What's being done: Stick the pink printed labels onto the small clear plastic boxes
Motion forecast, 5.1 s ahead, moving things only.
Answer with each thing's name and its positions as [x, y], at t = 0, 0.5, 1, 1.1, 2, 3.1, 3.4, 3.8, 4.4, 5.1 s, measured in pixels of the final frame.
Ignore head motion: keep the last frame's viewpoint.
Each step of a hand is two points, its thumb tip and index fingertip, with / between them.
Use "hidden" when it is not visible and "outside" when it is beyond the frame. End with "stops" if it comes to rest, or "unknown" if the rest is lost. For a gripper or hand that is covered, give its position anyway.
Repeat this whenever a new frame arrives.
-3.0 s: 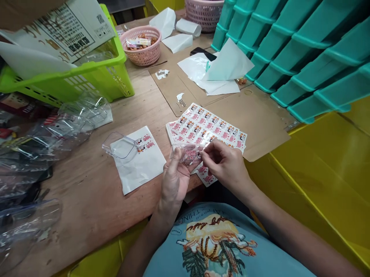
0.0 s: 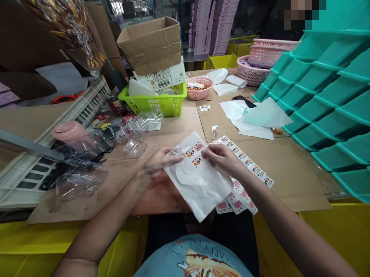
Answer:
small clear plastic box: [135, 148] [135, 148] [135, 148] [135, 148] [135, 148] [204, 171] [205, 173] stops
nearly empty white label backing sheet: [198, 175] [196, 165] [200, 172] [175, 173] stops
pink printed label: [194, 149] [198, 154] [217, 141] [207, 146] [205, 160] [212, 172] stops
pink printed label: [199, 159] [202, 160] [204, 160] hidden hidden [185, 168] stops
left hand: [184, 159]/[187, 154] [197, 158]/[199, 155] [195, 152]/[194, 148] [200, 146]/[210, 153] [193, 158]/[181, 135] [206, 175]/[206, 168] [208, 178]/[209, 171] stops
right hand: [203, 149]/[207, 155] [200, 157]/[195, 156] [220, 142]/[219, 144] [214, 148]/[213, 149] [213, 156]/[213, 156] [232, 192]/[222, 180] [230, 194]/[221, 182] [226, 192]/[218, 182] [227, 191]/[218, 181] [226, 188]/[218, 181]

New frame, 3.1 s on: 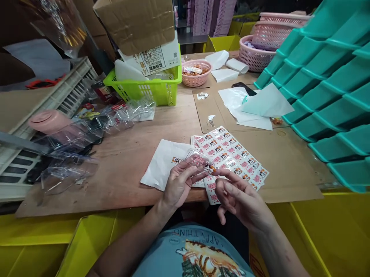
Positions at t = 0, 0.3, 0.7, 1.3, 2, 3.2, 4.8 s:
nearly empty white label backing sheet: [166, 165] [166, 165] [166, 165] [166, 165] [166, 165] [166, 165] [190, 169]
pink printed label: [178, 160] [178, 160] [178, 160] [178, 160] [178, 160] [178, 160] [196, 157]
left hand: [198, 167]/[198, 160] [200, 170]/[202, 163] [201, 170]/[202, 163] [201, 171]/[202, 163] [201, 171]/[202, 162] [198, 165]/[203, 166] [185, 156]/[184, 153]

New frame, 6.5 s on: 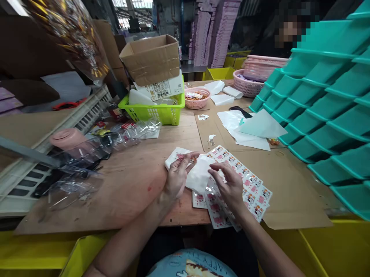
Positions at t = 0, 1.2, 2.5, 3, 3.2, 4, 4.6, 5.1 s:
small clear plastic box: hidden [167, 149] [196, 176] [201, 180] stops
row of nested clear plastic boxes: [137, 133] [144, 145] [144, 138] stops
pink printed label: [210, 171] [189, 123] [205, 166] [203, 180] stops
left hand: [194, 156]/[206, 158] [177, 162]/[184, 140] [200, 180]/[200, 170] [203, 185]/[203, 177] [202, 186]/[203, 176] [201, 186]/[201, 176] stops
right hand: [208, 170]/[207, 168] [176, 161]/[189, 129] [237, 198]/[211, 176] [225, 207]/[206, 190] [222, 203]/[206, 189] [220, 201]/[206, 190] stops

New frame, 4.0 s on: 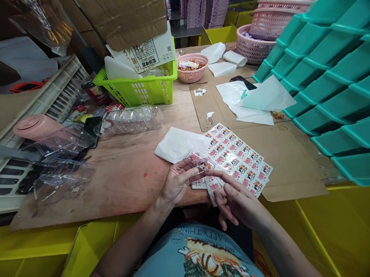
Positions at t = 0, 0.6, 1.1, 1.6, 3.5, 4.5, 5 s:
nearly empty white label backing sheet: [180, 147] [180, 147] [180, 147] [180, 147] hidden [244, 98] hidden
white backing sheet: [268, 96] [268, 96] [268, 96] [268, 96] [280, 90] [277, 104] [268, 108]
left hand: [200, 170]/[199, 159] [200, 171]/[199, 160] [200, 172]/[199, 161] [195, 162]/[198, 161] unknown
right hand: [222, 184]/[205, 173] [221, 183]/[207, 172] [219, 185]/[207, 173] [218, 182]/[206, 172] [269, 93]/[281, 69] [265, 100]/[259, 98] [241, 157]/[251, 149]

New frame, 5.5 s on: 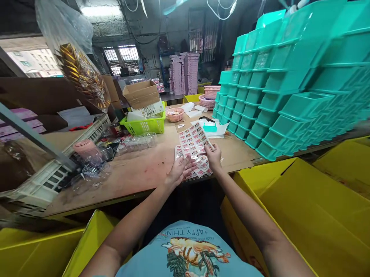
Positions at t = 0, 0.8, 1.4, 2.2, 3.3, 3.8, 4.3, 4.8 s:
small clear plastic box: hidden hidden hidden hidden [155, 136] [161, 137] [173, 150] [177, 150]
sheet of pink printed labels: [194, 141] [183, 167] [174, 174] [155, 169] [148, 166] stops
pink printed label: hidden hidden [160, 152] [170, 131] [177, 122] [178, 121] [178, 146] [179, 150]
left hand: [189, 157]/[191, 159] [171, 163]/[174, 161] [161, 159]/[163, 158] [158, 146]/[160, 148] [160, 139]/[159, 130] [162, 136]/[166, 138] [175, 150]/[177, 147] [180, 152]/[181, 150]
right hand: [204, 144]/[204, 147] [174, 155]/[175, 155] [164, 157]/[160, 159] [172, 127]/[174, 130] [172, 137]/[177, 127] [166, 142]/[177, 126] [185, 147]/[185, 148] [183, 151]/[184, 153]

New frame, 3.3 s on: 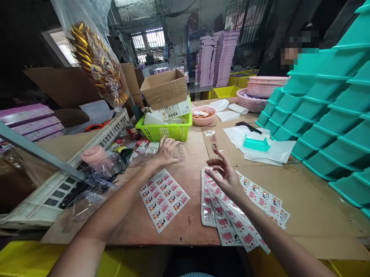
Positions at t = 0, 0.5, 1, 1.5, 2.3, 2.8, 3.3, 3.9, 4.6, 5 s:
small clear plastic box: [176, 152] [186, 167] [206, 195] [213, 197] [211, 196] [210, 197] [210, 197] [210, 201] [213, 203] [211, 203]
row of nested clear plastic boxes: [155, 153] [151, 166] stops
pink printed label: [214, 142] [218, 141] [218, 195] [216, 198] [214, 197] [214, 197] [213, 198] [213, 198] [215, 200] [214, 201]
left hand: [182, 158]/[183, 143] [189, 169]/[193, 167] [209, 198]/[212, 189] [218, 204]/[218, 198] [215, 204]/[217, 197] [215, 205]/[217, 196] [214, 205]/[216, 195] [204, 192]/[212, 192] [206, 190]/[216, 192] [203, 191]/[212, 191]
right hand: [204, 169]/[213, 149] [195, 179]/[212, 146] [231, 204]/[231, 204] [227, 207]/[226, 208] [225, 205]/[224, 209] [225, 204]/[225, 208] [223, 203]/[224, 208] [224, 202]/[224, 211] [225, 210]/[222, 213] [227, 211]/[222, 210]

